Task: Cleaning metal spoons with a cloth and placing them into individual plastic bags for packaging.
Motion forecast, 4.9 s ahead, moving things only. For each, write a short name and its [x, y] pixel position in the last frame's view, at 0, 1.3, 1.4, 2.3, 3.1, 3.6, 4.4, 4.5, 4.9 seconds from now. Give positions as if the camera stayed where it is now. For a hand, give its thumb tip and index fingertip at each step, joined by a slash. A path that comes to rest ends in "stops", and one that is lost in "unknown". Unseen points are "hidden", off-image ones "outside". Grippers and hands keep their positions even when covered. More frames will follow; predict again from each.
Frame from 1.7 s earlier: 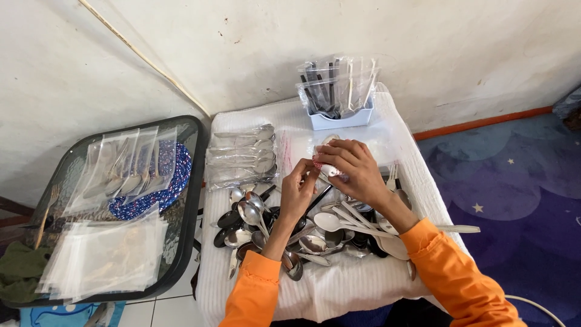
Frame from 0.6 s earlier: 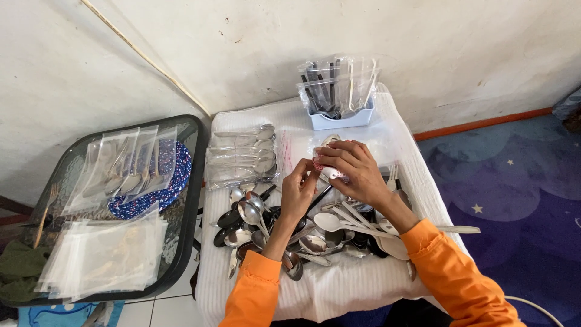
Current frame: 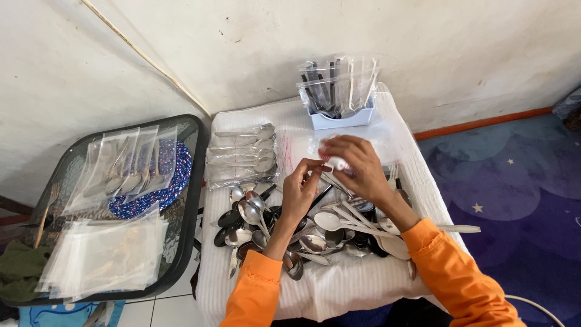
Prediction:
metal spoon: [323, 165] [316, 155] [316, 154] [322, 154] stops
right hand: [331, 167]/[321, 152] [336, 160]/[329, 143] [332, 166]/[324, 152] [332, 163]/[326, 147] stops

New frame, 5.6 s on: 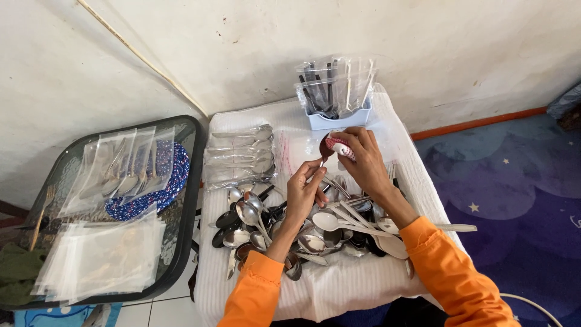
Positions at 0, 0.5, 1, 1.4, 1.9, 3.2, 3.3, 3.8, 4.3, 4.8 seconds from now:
pink and white cloth: [340, 148] [340, 148] [340, 148] [338, 150] [342, 148] [341, 155] [349, 143] [348, 153] [337, 168] [338, 167]
right hand: [339, 153]/[333, 135] [339, 153]/[334, 135] [339, 154]/[334, 136] [337, 156]/[331, 137] [340, 154]/[335, 136] [334, 159]/[329, 142] [343, 148]/[342, 132] [339, 157]/[337, 138] [330, 170]/[325, 153] [331, 169]/[326, 151]

